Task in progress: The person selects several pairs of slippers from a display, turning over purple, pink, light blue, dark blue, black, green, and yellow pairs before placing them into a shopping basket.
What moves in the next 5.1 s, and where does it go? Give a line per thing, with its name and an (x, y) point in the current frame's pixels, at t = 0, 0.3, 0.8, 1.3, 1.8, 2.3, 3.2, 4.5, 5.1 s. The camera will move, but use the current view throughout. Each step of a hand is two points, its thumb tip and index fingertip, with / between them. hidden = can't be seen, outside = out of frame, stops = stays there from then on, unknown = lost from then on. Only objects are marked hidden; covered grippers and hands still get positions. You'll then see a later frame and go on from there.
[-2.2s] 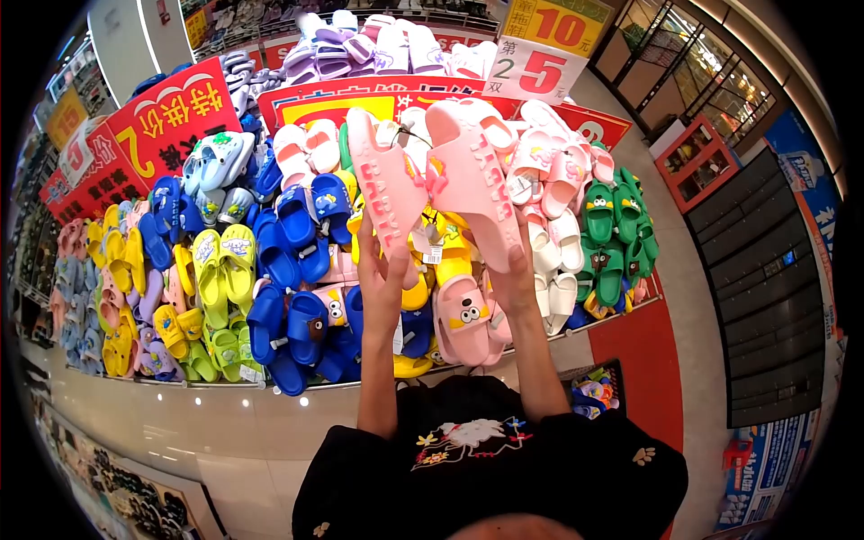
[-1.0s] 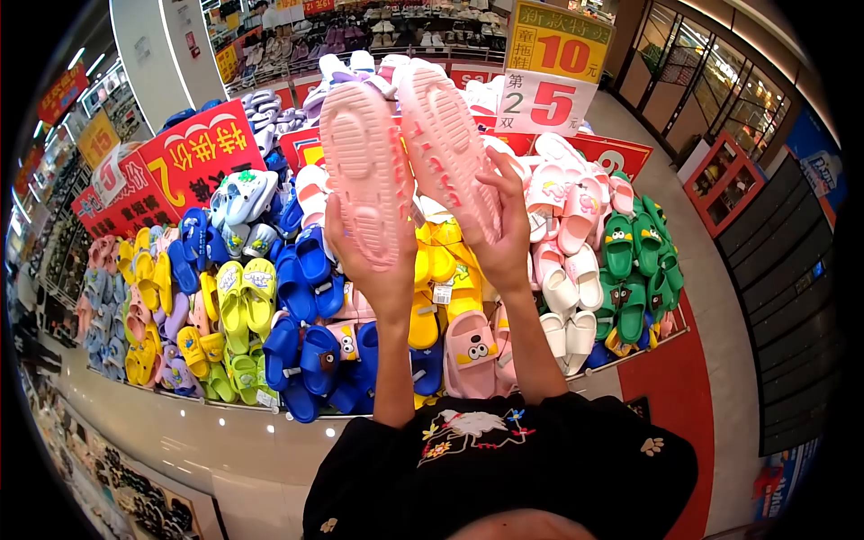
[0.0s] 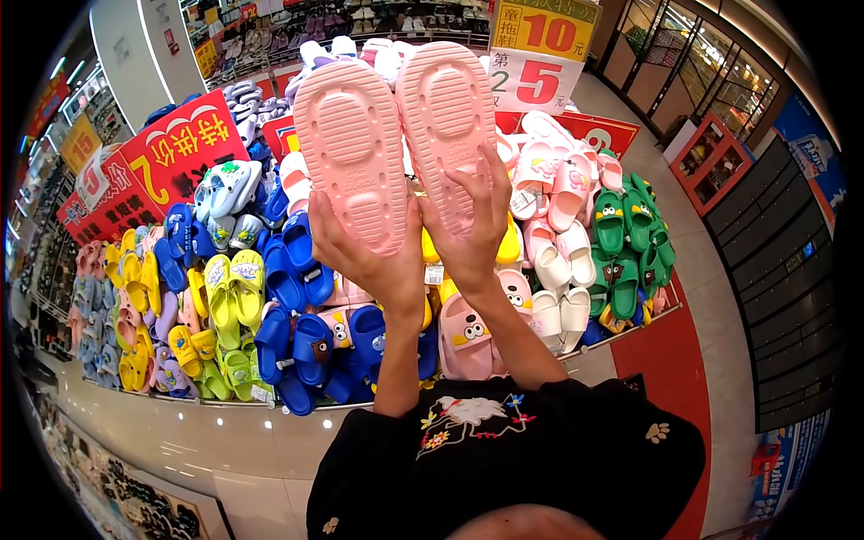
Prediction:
pink cartoon slipper pair: (400, 146) (405, 146) (407, 146) (417, 145) (418, 157) (446, 174) (458, 185) (707, 409) (686, 414)
left hand: (413, 203)/(325, 191) (417, 202)/(328, 191) (418, 199)/(330, 185) (328, 221)/(356, 181) (338, 220)/(366, 180) (368, 235)/(403, 202) (424, 251)/(433, 221) (631, 432)/(633, 418) (647, 442)/(649, 422)
right hand: (422, 201)/(451, 171) (426, 204)/(451, 172) (428, 202)/(453, 171) (525, 176)/(482, 154) (516, 180)/(470, 159) (530, 209)/(493, 189) (487, 248)/(490, 228) (668, 426)/(669, 423) (655, 419)/(656, 417)

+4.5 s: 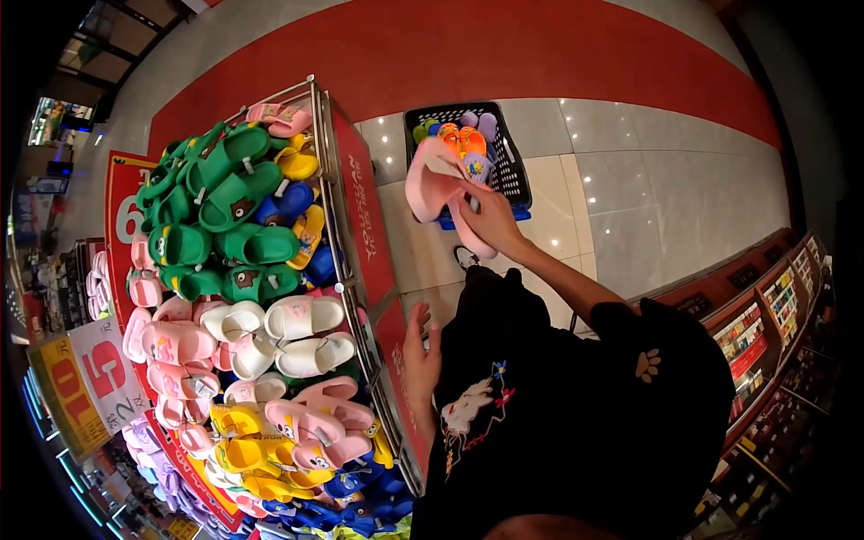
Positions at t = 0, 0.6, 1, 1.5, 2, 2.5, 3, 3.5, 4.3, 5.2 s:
pink cartoon slipper pair: (443, 189) (466, 115) (453, 108) (426, 94) (416, 94) (410, 94) (396, 47) (380, 8) (285, 11) (241, 5)
black wheeled shopping basket with blue handle: (468, 159) (468, 159) (467, 149) (452, 135) (448, 135) (443, 130) (421, 84) (398, 43) (311, 23) (264, 25)
left hand: (436, 325)/(420, 303) (470, 267)/(442, 247) (465, 240)/(453, 222) (463, 217)/(467, 186) (479, 214)/(479, 195) (480, 208)/(483, 193) (453, 145)/(457, 129) (412, 72)/(411, 64) (341, 24)/(334, 21) (288, 12)/(283, 15)
right hand: (462, 208)/(460, 192) (463, 144)/(461, 138) (463, 234)/(464, 220) (473, 215)/(472, 205) (492, 211)/(489, 204) (496, 205)/(493, 198) (465, 137)/(461, 131) (418, 65)/(417, 66) (345, 18)/(340, 17) (290, 6)/(289, 9)

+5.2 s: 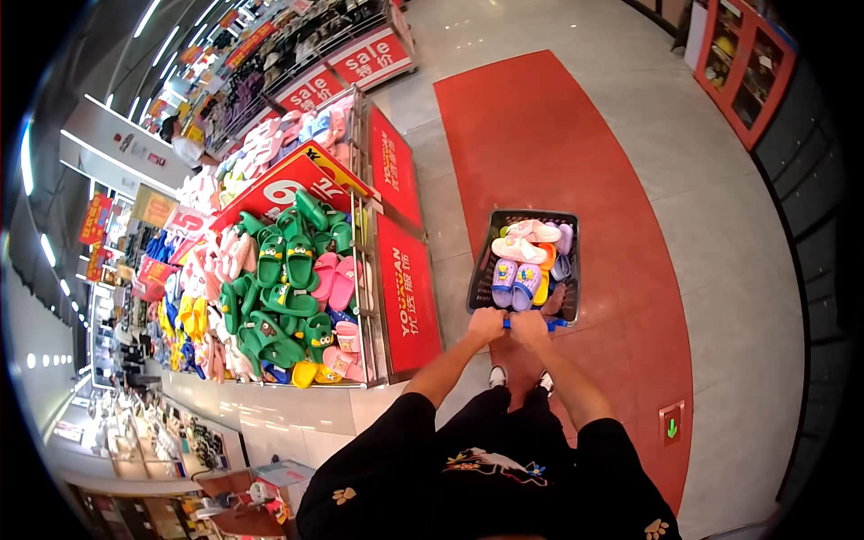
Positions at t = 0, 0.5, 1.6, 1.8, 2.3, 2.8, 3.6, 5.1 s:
pink cartoon slipper pair: (525, 242) (509, 197) (470, 130) (471, 114) (475, 101) (453, 84) (410, 69) (351, 74)
black wheeled shopping basket with blue handle: (527, 267) (518, 220) (484, 145) (485, 126) (487, 111) (464, 93) (421, 72) (361, 72)
left hand: (501, 328)/(502, 319) (518, 282)/(516, 277) (514, 193)/(512, 193) (506, 173)/(505, 173) (499, 158)/(498, 157) (481, 128)/(479, 128) (449, 87)/(448, 89) (387, 67)/(386, 69)
right hand: (514, 328)/(515, 323) (527, 283)/(530, 277) (520, 191)/(521, 185) (516, 172)/(517, 168) (507, 154)/(507, 151) (487, 122)/(489, 122) (453, 84)/(454, 82) (387, 65)/(385, 66)

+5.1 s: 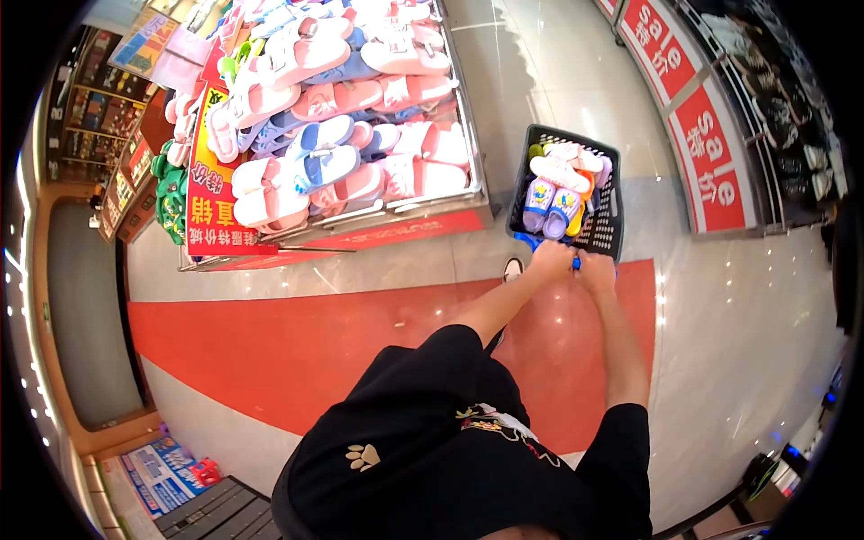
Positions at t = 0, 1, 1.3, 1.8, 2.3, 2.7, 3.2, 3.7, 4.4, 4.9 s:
pink cartoon slipper pair: (564, 166) (536, 79) (525, 62) (513, 47) (507, 30) (505, 20) (501, 8) stops
black wheeled shopping basket with blue handle: (567, 193) (548, 97) (536, 78) (526, 61) (517, 34) (511, 29) (507, 17) stops
light blue slipper pair: (279, 19) (279, 19) (279, 19) (279, 19) (279, 19) (279, 19) (284, 12) outside outside outside
left hand: (569, 263)/(566, 258) (583, 118)/(576, 116) (566, 85)/(563, 85) (552, 56)/(549, 56) outside outside (304, 3)/(291, 13) outside outside outside
right hand: (575, 262)/(579, 257) (589, 113)/(592, 111) (576, 80)/(576, 77) (558, 61)/(561, 58) (537, 27)/(539, 26) (529, 14)/(531, 13) outside outside outside outside

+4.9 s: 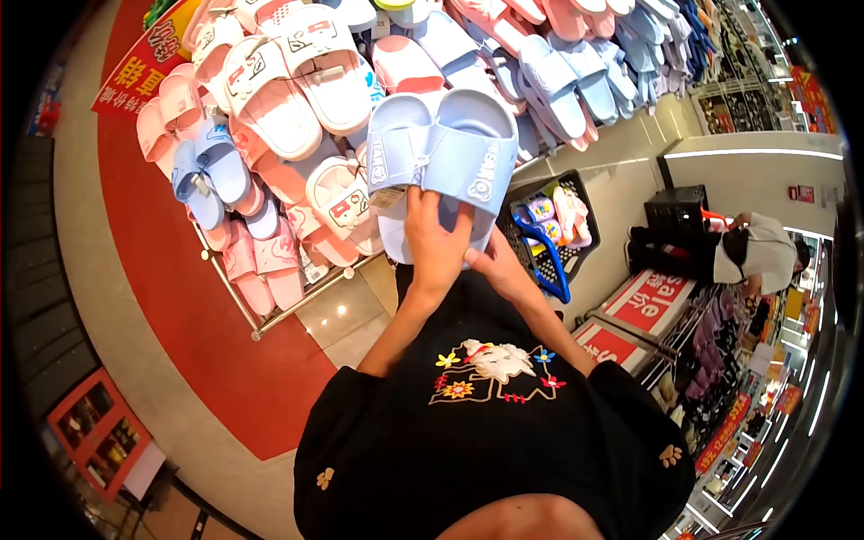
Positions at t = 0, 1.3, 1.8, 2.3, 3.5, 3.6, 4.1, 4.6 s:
pink cartoon slipper pair: (571, 216) (571, 216) (571, 216) (593, 200) (628, 173) (633, 171) (651, 154) (657, 144)
black wheeled shopping basket with blue handle: (551, 227) (551, 227) (576, 225) (600, 211) (637, 176) (642, 173) (660, 161) (667, 151)
light blue slipper pair: (440, 169) (626, 224) (595, 258) (605, 246) (640, 206) (645, 203) (668, 187) (675, 176)
left hand: (466, 202)/(448, 174) (623, 256)/(633, 240) (553, 240)/(555, 224) (469, 249)/(460, 250) (494, 204)/(487, 207) (499, 202)/(491, 205) (586, 180)/(578, 178) (558, 202)/(548, 205)
right hand: (464, 254)/(461, 212) (612, 251)/(603, 240) (563, 261)/(556, 264) (582, 236)/(586, 236) (632, 193)/(638, 197) (638, 189)/(643, 193) (664, 168)/(668, 170) (674, 154)/(676, 158)

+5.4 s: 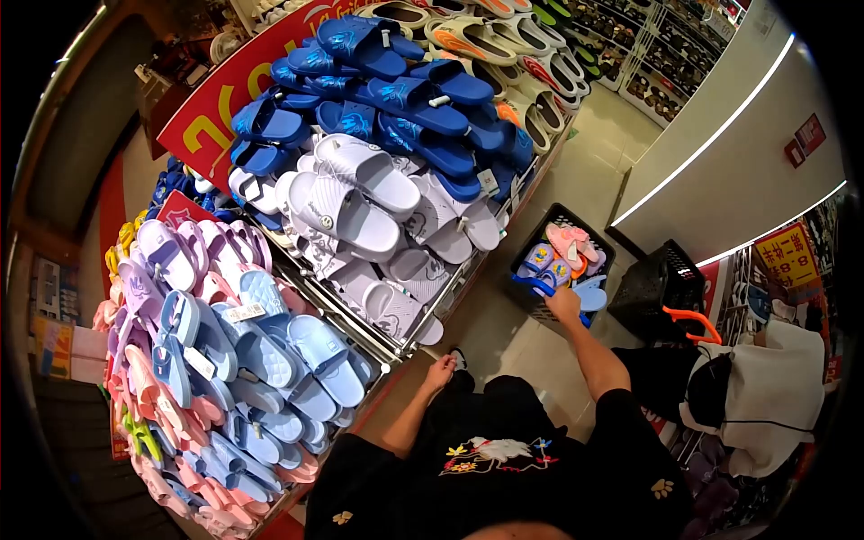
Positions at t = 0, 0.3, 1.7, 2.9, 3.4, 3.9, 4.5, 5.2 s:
pink cartoon slipper pair: (572, 246) (582, 226) (594, 176) (594, 176) (594, 176) (594, 176) (590, 166) (602, 139)
black wheeled shopping basket with blue handle: (562, 265) (575, 235) (609, 160) (599, 149) (617, 143) (627, 148) (624, 140) (633, 114)
light blue slipper pair: (589, 293) (601, 273) (618, 207) (618, 207) (618, 207) (618, 207) (617, 199) (627, 166)
dark blue slipper pair: (365, 45) (365, 45) (342, 53) (415, 77) (517, 59) (613, 149) (609, 155) (618, 125)
left hand: (454, 360)/(455, 358) (426, 405)/(426, 407) (409, 37)/(387, 28) (468, 53)/(461, 49) (578, 37)/(576, 35) (633, 136)/(623, 133) (579, 163)/(574, 164) (581, 184)/(574, 186)
right hand: (546, 297)/(556, 297) (565, 262)/(572, 262) (608, 188)/(615, 190) (607, 188)/(612, 187) (608, 177)/(609, 175) (611, 176)/(613, 176) (612, 166)/(613, 168) (619, 128)/(622, 130)

